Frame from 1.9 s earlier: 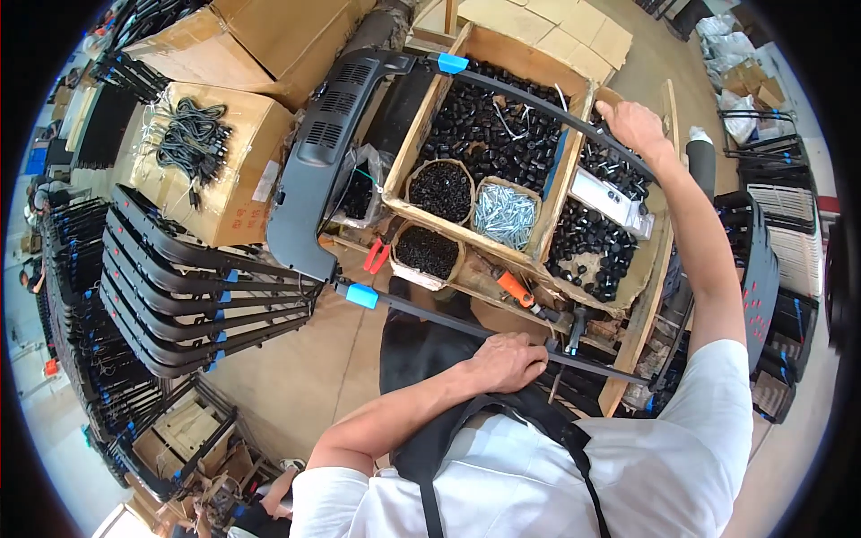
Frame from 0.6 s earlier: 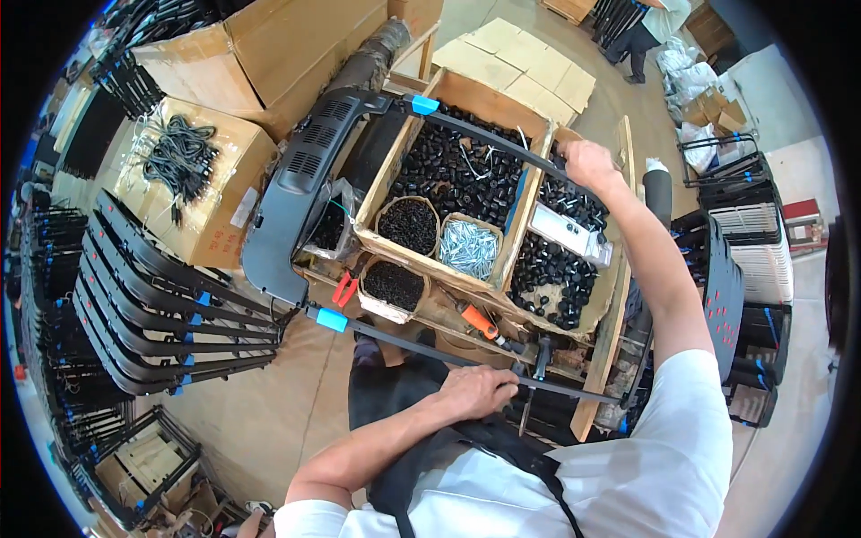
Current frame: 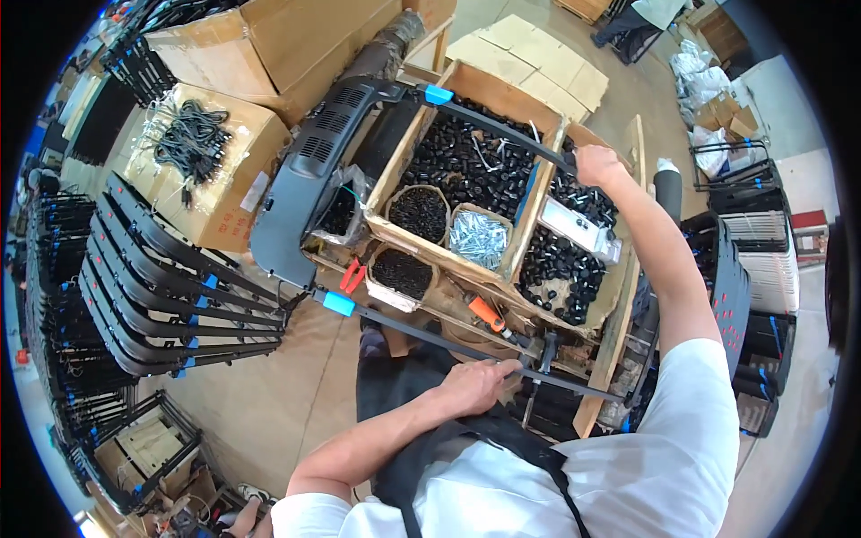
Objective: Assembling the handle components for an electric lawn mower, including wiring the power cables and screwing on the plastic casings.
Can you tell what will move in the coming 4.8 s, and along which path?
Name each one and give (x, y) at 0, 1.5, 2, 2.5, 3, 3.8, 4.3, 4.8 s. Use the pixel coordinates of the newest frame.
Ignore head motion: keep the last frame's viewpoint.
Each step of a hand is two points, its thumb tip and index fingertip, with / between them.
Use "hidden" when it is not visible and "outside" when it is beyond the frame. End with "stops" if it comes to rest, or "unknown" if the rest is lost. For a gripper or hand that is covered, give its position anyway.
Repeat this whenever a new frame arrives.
black mower handle frame with vented plastic casing: (307, 175) (333, 174) (324, 176) (331, 171) (325, 178) (323, 149) (176, 158) hidden
left hand: (506, 386)/(514, 369) (352, 265)/(366, 276) (351, 270)/(357, 277) (350, 268)/(357, 278) (346, 272)/(356, 271) (324, 295)/(330, 296) (190, 419)/(190, 398) (72, 456)/(66, 435)
right hand: (580, 172)/(581, 159) (542, 401)/(545, 389) (516, 367)/(518, 358) (533, 377)/(543, 362) (513, 340)/(532, 340) (515, 63)/(534, 86) unknown

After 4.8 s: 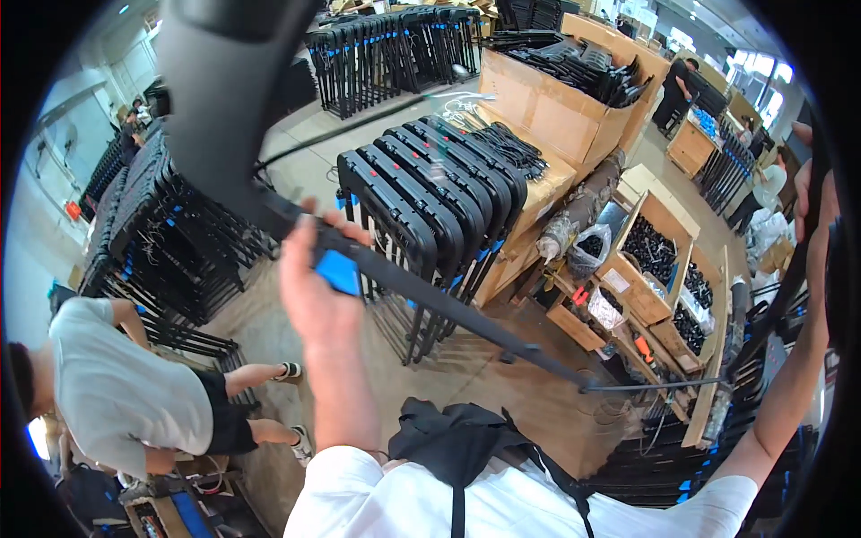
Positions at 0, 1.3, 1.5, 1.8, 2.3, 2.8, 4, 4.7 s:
black mower handle frame with vented plastic casing: (235, 94) (358, 210) (365, 204) (369, 206) (414, 229) stops
bare black mower handle frame with blue clips: hidden hidden hidden hidden hidden (707, 524) outside (671, 337)
left hand: (302, 223)/(315, 202) (343, 215)/(346, 208) (341, 217)/(342, 210) (338, 214)/(337, 206) (386, 386)/(380, 389) (558, 364)/(552, 365) (657, 535)/(648, 530) (588, 243)/(577, 253)

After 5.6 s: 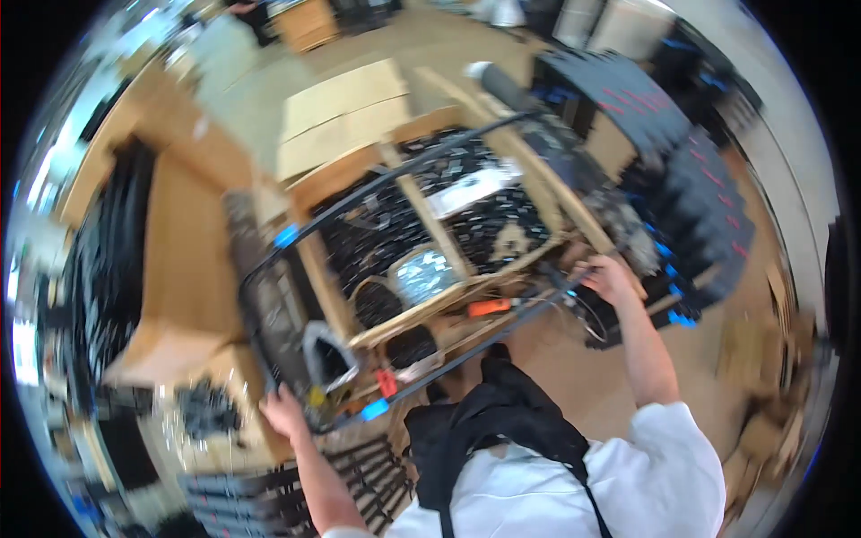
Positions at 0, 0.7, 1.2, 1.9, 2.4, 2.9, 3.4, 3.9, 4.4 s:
bare black mower handle frame with blue clips: (424, 269) (427, 260) (457, 250) stops
black pneumatic drill with air hose: (554, 278) (549, 273) (686, 260) (685, 226) (681, 228) (678, 217) (573, 70) (552, 65) (548, 70)
left hand: (282, 385)/(276, 391) (338, 311)/(335, 305) (672, 233)/(672, 238) (677, 208)/(675, 218) (676, 215)/(675, 224) (682, 208)/(681, 217) (566, 55)/(571, 67) (544, 54)/(551, 65) (539, 58)/(546, 69)
right hand: (594, 261)/(587, 261) (550, 287)/(554, 277) (674, 283)/(675, 285) (667, 238)/(671, 252) (663, 250)/(667, 260) (666, 247)/(669, 252) (565, 90)/(578, 101) (549, 84)/(562, 95) (543, 91)/(554, 100)

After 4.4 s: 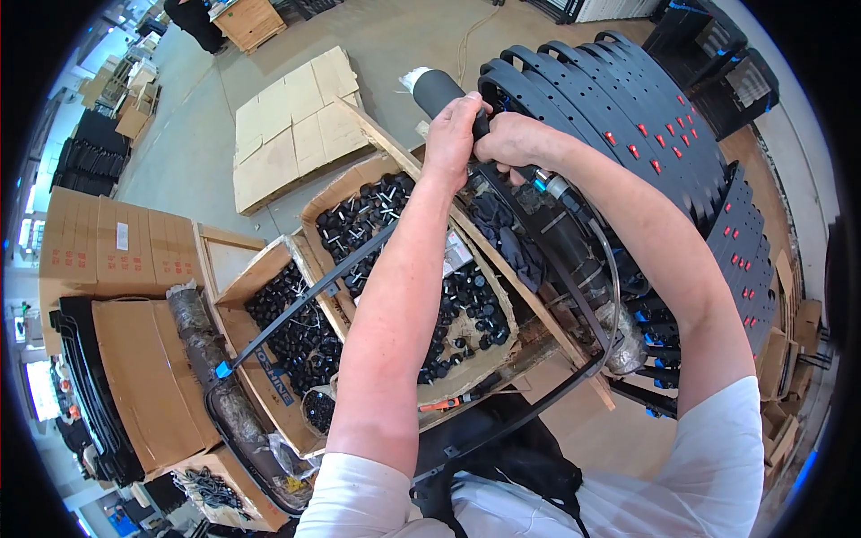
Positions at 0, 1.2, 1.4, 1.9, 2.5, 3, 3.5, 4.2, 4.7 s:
black pneumatic drill with air hose: (483, 128) (273, 268) (272, 272) (277, 280) (283, 273) (411, 466) (445, 499) (453, 488) (462, 473)
left hand: (473, 93)/(488, 108) (248, 246)/(265, 250) (250, 249)/(268, 252) (252, 259)/(271, 262) (255, 247)/(274, 248) (397, 449)/(412, 444) (439, 493)/(450, 488) (444, 488)/(450, 480) (451, 473)/(459, 467)
right hand: (482, 156)/(500, 168) (287, 289)/(303, 289) (287, 297)/(306, 296) (292, 299)/(315, 302) (300, 298)/(305, 293) (411, 485)/(448, 486) (451, 512)/(474, 502) (443, 497)/(454, 471) (470, 481)/(474, 469)

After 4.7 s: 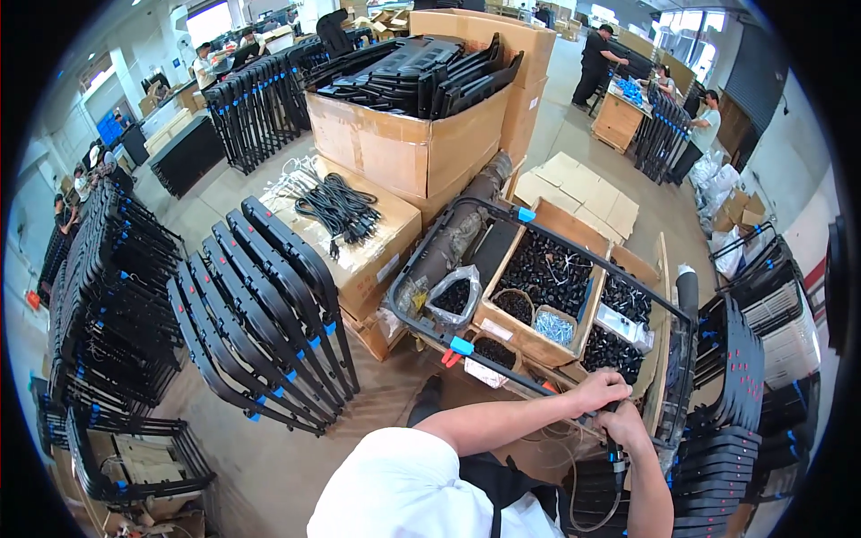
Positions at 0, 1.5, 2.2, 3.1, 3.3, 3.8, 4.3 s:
black pneumatic drill with air hose: (612, 408) (499, 266) (503, 262) (504, 275) (504, 275) (510, 274) (515, 271)
left hand: (630, 390)/(624, 397) (504, 251)/(494, 264) (510, 247)/(493, 257) (512, 256)/(493, 265) (513, 260)/(495, 265) (520, 260)/(500, 264) (523, 262)/(502, 260)
right hand: (601, 422)/(603, 420) (495, 286)/(513, 261) (500, 281)/(513, 260) (499, 289)/(510, 268) (501, 290)/(515, 271) (508, 293)/(522, 275) (511, 292)/(527, 266)

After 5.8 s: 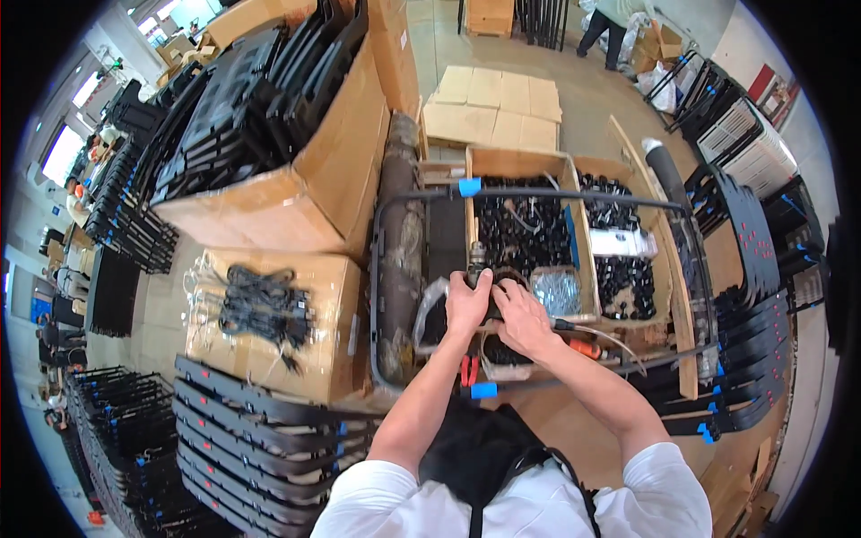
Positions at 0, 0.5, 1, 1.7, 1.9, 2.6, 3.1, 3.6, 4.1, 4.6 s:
black pneumatic drill with air hose: (484, 285) (465, 445) (464, 436) (463, 423) (460, 421) (459, 428) (475, 432) (474, 428) (476, 423) (477, 420)
left hand: (488, 272)/(468, 281) (465, 435)/(460, 441) (463, 420)/(455, 427) (465, 411)/(451, 415) (465, 407)/(450, 410) (464, 415)/(452, 419) (481, 419)/(472, 426) (478, 416)/(468, 425) (482, 410)/(467, 414) (483, 407)/(468, 410)
right hand: (498, 325)/(495, 291) (485, 474)/(482, 444) (478, 460)/(481, 429) (474, 455)/(482, 417) (472, 453)/(479, 418) (472, 458)/(474, 437) (493, 460)/(493, 438) (487, 460)/(494, 428) (491, 454)/(500, 416) (491, 451)/(492, 432)

